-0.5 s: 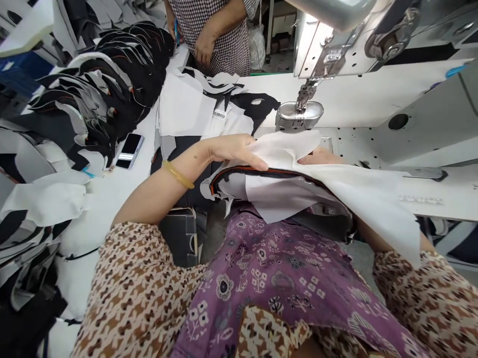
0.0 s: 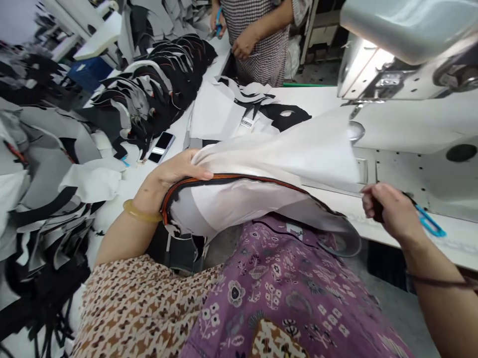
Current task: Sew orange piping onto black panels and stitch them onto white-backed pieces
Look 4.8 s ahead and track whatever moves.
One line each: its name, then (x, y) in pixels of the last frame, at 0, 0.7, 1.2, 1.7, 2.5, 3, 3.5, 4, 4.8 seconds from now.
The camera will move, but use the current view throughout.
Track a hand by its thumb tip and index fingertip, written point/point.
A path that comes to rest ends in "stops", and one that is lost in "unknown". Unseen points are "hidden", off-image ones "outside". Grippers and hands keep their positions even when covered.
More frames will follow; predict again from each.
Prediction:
black panel with orange piping and white backing: (261, 184) (290, 175) (287, 160) (280, 169) (283, 163) stops
awl with dark brown handle: (377, 207) (348, 191) (327, 181) hidden hidden hidden hidden (326, 166) hidden
left hand: (210, 173)/(209, 151) (289, 158)/(284, 149) unknown
right hand: (371, 184)/(366, 195) (301, 159)/(300, 157) (282, 177)/(264, 163) (313, 176)/(302, 166) (310, 177)/(300, 167) (311, 178)/(299, 168) (309, 177)/(299, 170) (328, 170)/(343, 177) (315, 184)/(304, 176)

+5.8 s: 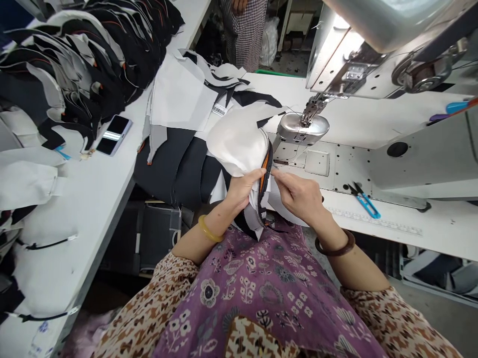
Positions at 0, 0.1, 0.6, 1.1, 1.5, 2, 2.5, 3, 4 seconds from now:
black panel with orange piping and white backing: (251, 161) (251, 161) (253, 162) (256, 162) (273, 165) (270, 164) (249, 160) (247, 166) (249, 162)
left hand: (266, 169)/(260, 160) (266, 169)/(261, 162) (269, 170)/(264, 165) (273, 167)/(267, 161) (281, 167)/(270, 153) (269, 161)/(264, 156) (257, 155)/(256, 150) (255, 158)/(251, 147) (254, 160)/(250, 147)
right hand: (281, 180)/(270, 172) (280, 180)/(270, 172) (270, 178)/(275, 184) (273, 175)/(296, 187) (287, 179)/(310, 192) (307, 172)/(329, 189) (277, 182)/(270, 178) (271, 178)/(263, 172) (272, 179)/(264, 171)

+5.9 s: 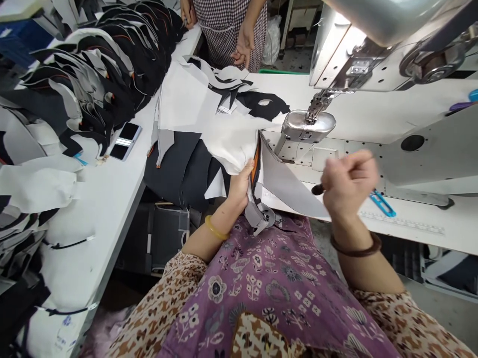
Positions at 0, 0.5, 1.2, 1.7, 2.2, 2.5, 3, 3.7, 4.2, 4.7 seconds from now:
awl with dark brown handle: (320, 189) (322, 196) (325, 204) (332, 199) (328, 195) (329, 197) (322, 200) hidden hidden hidden
left hand: (251, 159)/(252, 153) (260, 169)/(257, 161) (260, 168)/(257, 159) (261, 169)/(257, 162) (261, 171)/(256, 161) (260, 170)/(255, 159) (261, 169)/(257, 159) (263, 168)/(258, 158) (265, 169)/(256, 155) (272, 170)/(266, 169)
right hand: (327, 161)/(342, 174) (274, 183)/(265, 174) (278, 183)/(266, 174) (281, 185)/(269, 178) (282, 185)/(270, 179) (283, 185)/(270, 178) (281, 183)/(270, 176) (282, 184)/(269, 174) (280, 184)/(269, 173) (272, 182)/(286, 190)

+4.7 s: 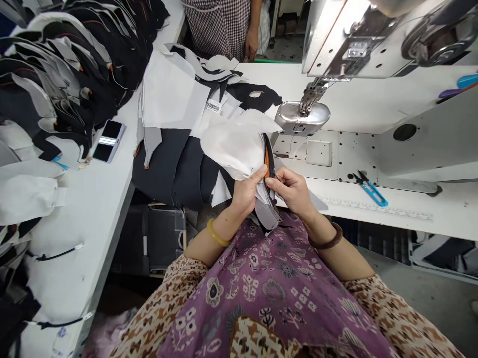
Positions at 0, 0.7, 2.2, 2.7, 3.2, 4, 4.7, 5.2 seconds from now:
black panel with orange piping and white backing: (251, 161) (252, 160) hidden hidden (232, 163) (225, 161) (221, 152) (256, 222)
awl with dark brown handle: hidden hidden hidden hidden (357, 205) (277, 196) hidden hidden
left hand: (266, 166)/(259, 165) (270, 165)/(256, 148) unknown
right hand: (266, 179)/(281, 186) (286, 177)/(278, 174) unknown

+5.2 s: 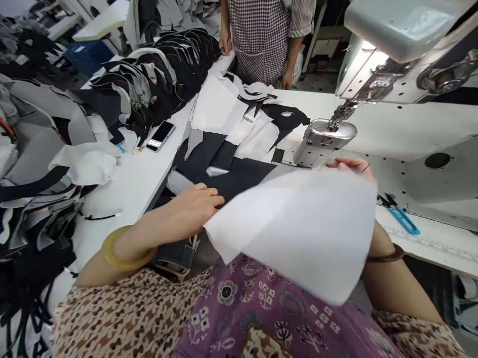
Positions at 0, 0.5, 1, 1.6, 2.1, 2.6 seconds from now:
black panel with orange piping and white backing: (280, 209) (266, 175) (284, 197) (280, 186) (278, 191) (261, 173)
awl with dark brown handle: hidden hidden (277, 218) (252, 196) hidden hidden
left hand: (212, 212)/(208, 223) (233, 174)/(234, 170) unknown
right hand: (340, 165)/(339, 163) (263, 211)/(256, 195) (250, 222)/(238, 213) (248, 201)/(249, 194) (257, 186)/(262, 187) (304, 181)/(299, 177)

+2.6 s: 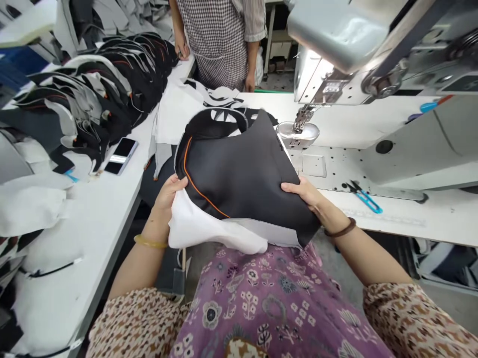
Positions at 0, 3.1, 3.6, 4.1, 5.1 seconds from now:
black panel with orange piping and white backing: (239, 184) hidden hidden (250, 195) (264, 198)
right hand: (281, 186)/(276, 181) outside (449, 199)/(436, 201) (366, 202)/(351, 192) (305, 202)/(294, 198)

